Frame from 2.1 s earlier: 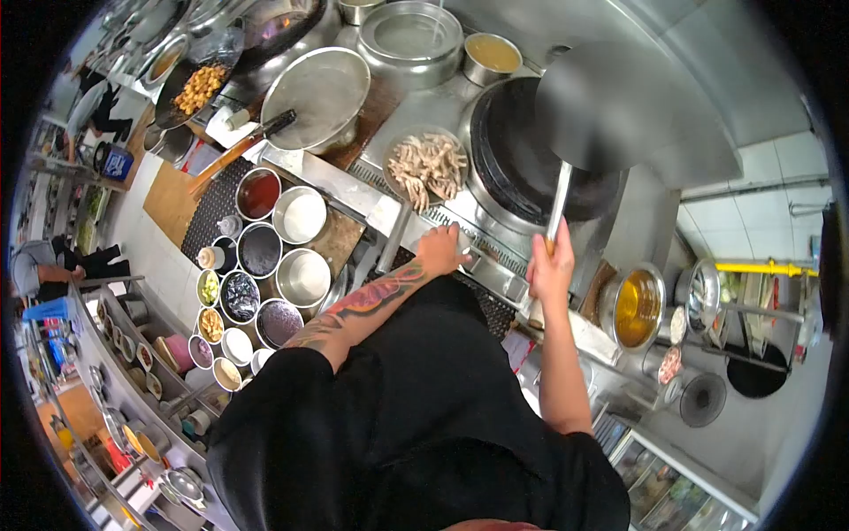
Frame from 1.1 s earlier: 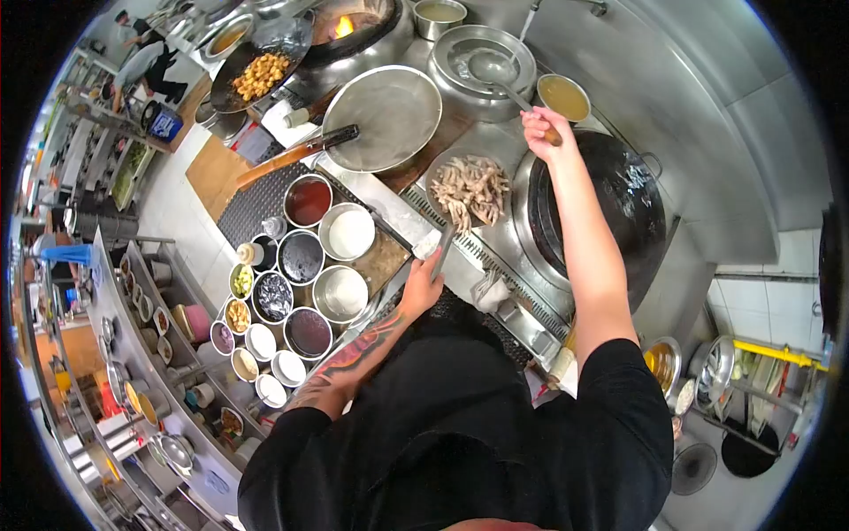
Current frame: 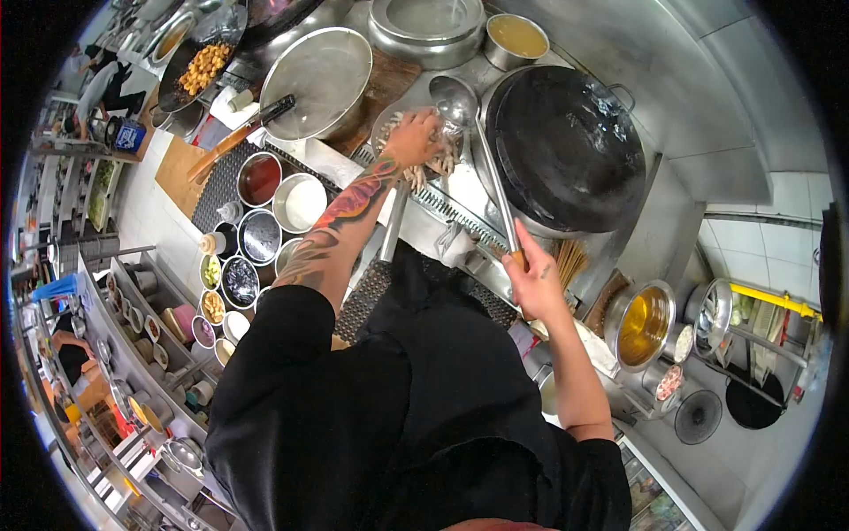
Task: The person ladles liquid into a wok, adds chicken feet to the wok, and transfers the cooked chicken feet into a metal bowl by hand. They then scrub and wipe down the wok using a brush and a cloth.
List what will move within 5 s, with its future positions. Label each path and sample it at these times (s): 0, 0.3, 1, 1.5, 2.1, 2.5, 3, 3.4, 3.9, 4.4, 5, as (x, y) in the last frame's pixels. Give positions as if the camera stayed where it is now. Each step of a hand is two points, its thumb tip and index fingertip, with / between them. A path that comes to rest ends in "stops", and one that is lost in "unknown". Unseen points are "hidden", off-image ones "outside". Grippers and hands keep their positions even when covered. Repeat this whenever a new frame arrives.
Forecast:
long steel ladle with wooden grip: (487, 155) (487, 119) (432, 20) (473, 68) (493, 139) (492, 139) (475, 163) (476, 61) (432, 23) (439, 16) (596, 91)
perforated steel skimmer: (409, 166) (409, 166) (409, 166) (409, 166) (409, 166) (409, 166) (409, 166) (409, 166) (409, 166) (415, 153) (433, 128)
pile of chicken feet: (424, 149) (424, 149) (424, 149) (424, 149) (424, 149) (424, 149) (424, 149) (424, 149) (424, 149) (420, 141) (442, 113)
left hand: (437, 141)/(437, 120) (419, 125)/(421, 115) (402, 98)/(404, 96) (418, 83)/(422, 87) (438, 108)/(432, 110) (425, 110)/(425, 98) (419, 135)/(421, 125) (426, 115)/(420, 108) (389, 173)/(378, 165) (409, 228)/(403, 231) (407, 221)/(397, 224)
right hand: (508, 261)/(517, 222) (505, 217)/(512, 183) (456, 21)/(459, 25) (527, 95)/(529, 108) (520, 207)/(515, 180) (519, 217)/(512, 185) (488, 256)/(496, 216) (478, 141)/(493, 111) (429, 23)/(432, 25) (469, 22)/(468, 27) (657, 147)/(633, 138)

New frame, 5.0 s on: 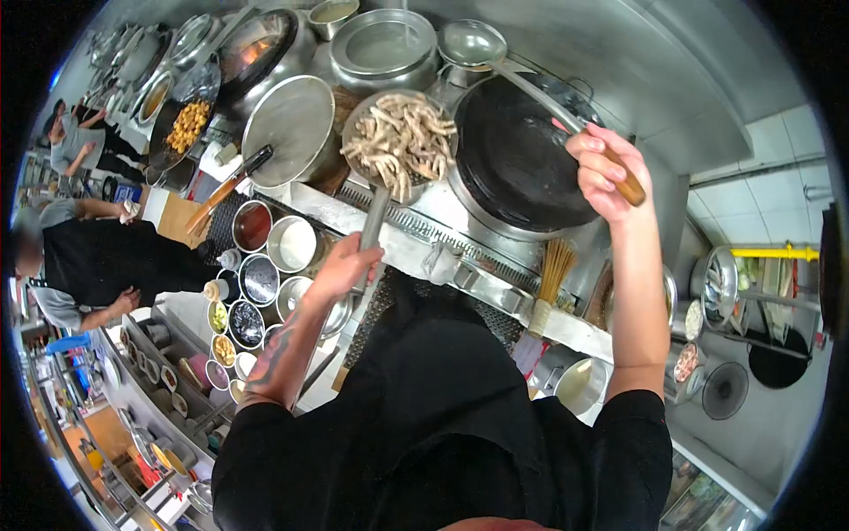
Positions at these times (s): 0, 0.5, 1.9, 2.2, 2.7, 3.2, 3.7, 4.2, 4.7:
long steel ladle with wooden grip: (525, 88) (630, 172) (393, 61) (405, 53) (585, 125) (613, 191) (604, 181) (430, 44) (381, 61)
perforated steel skimmer: (395, 157) (515, 131) (390, 176) (390, 174) stops
pile of chicken feet: (401, 141) (526, 124) (546, 146) (546, 146) (546, 146) (535, 155) (543, 154) (545, 140) (545, 140)
left hand: (382, 246)/(374, 250) (481, 199)/(470, 191) (384, 250)/(380, 255) (387, 241)/(372, 249) (528, 157)/(525, 147) (538, 162)/(555, 144) (542, 176)/(557, 147) (491, 144)/(495, 130) (364, 190)/(366, 177)
right hand: (598, 125)/(570, 123) (664, 224)/(651, 216) (397, 63)/(403, 65) (436, 58)/(433, 62) (641, 165)/(638, 176) (608, 287)/(621, 256) (595, 277)/(611, 244) (453, 88)/(455, 68) (395, 56)/(399, 59)

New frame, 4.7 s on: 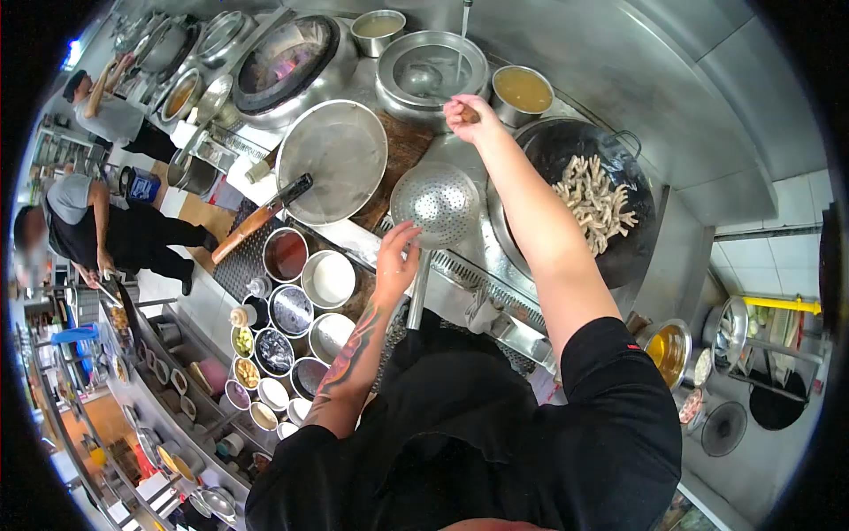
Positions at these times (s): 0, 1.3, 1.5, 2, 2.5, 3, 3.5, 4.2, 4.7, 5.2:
long steel ladle with wooden grip: (438, 97) (666, 272) (668, 267) (520, 106) (438, 98) (528, 117) (674, 271) (634, 334) (608, 338) (637, 321)
pile of chicken feet: (593, 202) (565, 196) (586, 207) (590, 210) (590, 210) (590, 210) (584, 215) (598, 215) (591, 210) (591, 210)
left hand: (415, 240)/(418, 227) (583, 215)/(582, 195) (605, 214)/(611, 194) (546, 213)/(551, 198) (410, 238)/(411, 225) (463, 196)/(467, 185) (571, 244)/(593, 213) (597, 209)/(602, 195) (446, 195)/(437, 191) (419, 281)/(409, 284)
right hand: (454, 93)/(457, 97) (649, 361)/(661, 329) (651, 357)/(671, 327) (537, 161)/(529, 145) (449, 93)/(455, 98) (582, 142)/(573, 148) (697, 314)/(692, 317) (582, 398)/(604, 386) (568, 389)/(587, 377) (584, 387)/(602, 375)

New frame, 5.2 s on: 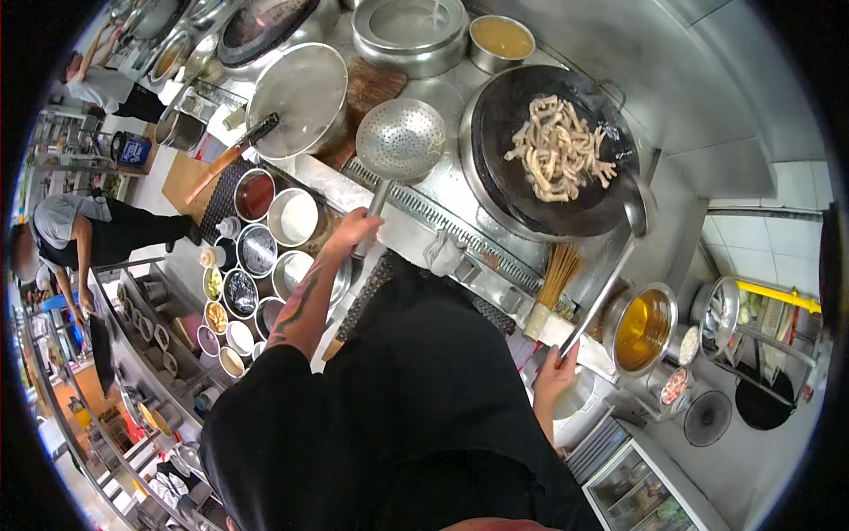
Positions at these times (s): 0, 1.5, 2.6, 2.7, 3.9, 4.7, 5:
long steel ladle with wooden grip: (616, 276) (448, 109) (556, 182) (603, 216) (575, 301) (590, 291) hidden
perforated steel skimmer: (398, 149) (411, 57) (395, 151) (400, 154) stops
pile of chicken feet: (560, 147) (560, 147) (560, 147) (560, 147) (577, 160) (572, 152) (572, 152)
left hand: (381, 219)/(372, 223) (421, 116)/(423, 118) (383, 214)/(387, 220) (384, 217)/(383, 229) (563, 167)/(570, 153) (357, 419)/(346, 415) (361, 479)/(357, 478)
right hand: (554, 344)/(575, 333) (464, 115)/(470, 120) (531, 289)/(543, 265) (551, 308)/(569, 294) (539, 352)/(564, 337) (538, 336)/(565, 314) (520, 347)/(536, 326)

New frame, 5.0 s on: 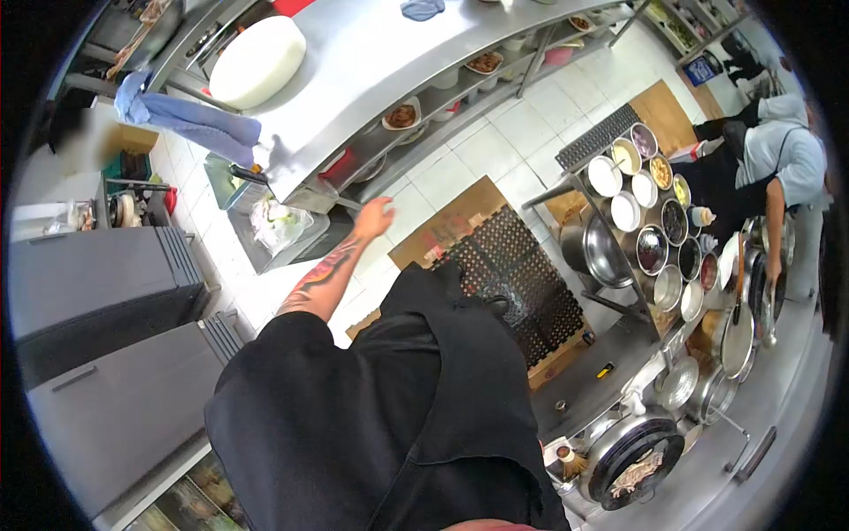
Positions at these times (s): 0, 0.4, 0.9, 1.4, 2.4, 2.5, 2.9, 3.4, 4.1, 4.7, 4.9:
empty steel mixing bowl: hidden hidden hidden hidden outside outside outside outside outside (735, 44) (765, 75)
left hand: (393, 208)/(389, 198) (368, 239)/(361, 240) (416, 214)/(402, 203) (457, 118)/(460, 117) (655, 24)/(659, 26) (659, 7)/(662, 8) outside outside outside (712, 31)/(715, 34) (740, 90)/(738, 89)
right hand: (536, 436)/(548, 448) (532, 424)/(540, 430) (548, 336)/(551, 336) (559, 189)/(559, 190) (682, 49)/(683, 53) (674, 54)/(675, 60) (660, 97)/(656, 103) (645, 93)/(638, 94) (639, 94)/(630, 99) (618, 94)/(613, 107) (636, 102)/(631, 118)

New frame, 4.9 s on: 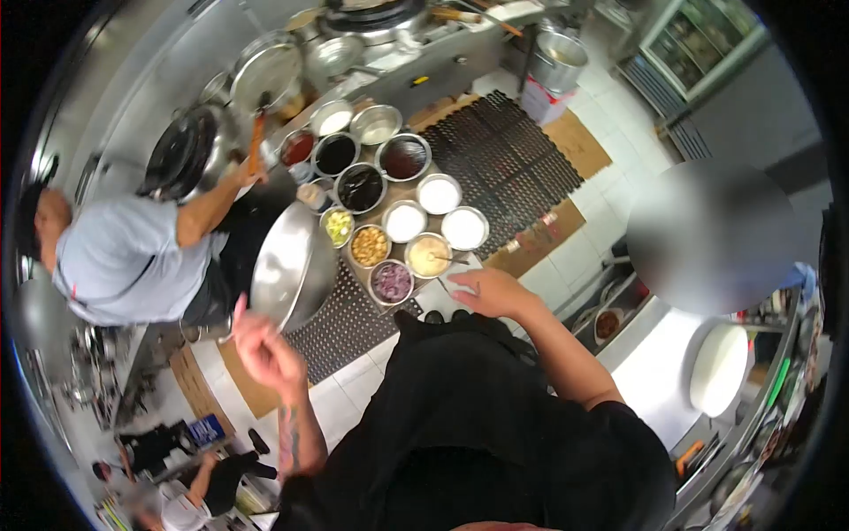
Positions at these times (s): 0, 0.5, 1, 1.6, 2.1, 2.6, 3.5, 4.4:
empty steel mixing bowl: (292, 267) (557, 26) (506, 49) outside outside (365, 0) stops
left hand: (265, 322)/(269, 324) (463, 18)/(465, 20) (450, 70)/(447, 85) (536, 7)/(531, 7) (436, 40)/(421, 42) (373, 40)/(360, 45) (371, 26)/(361, 33) (373, 30)/(362, 36)
right hand: (454, 298)/(452, 283) (620, 227)/(617, 219) (617, 102)/(609, 96) (542, 18)/(534, 25) outside (369, 6)/outside (373, 5)/(361, 2) (363, 5)/(358, 0)

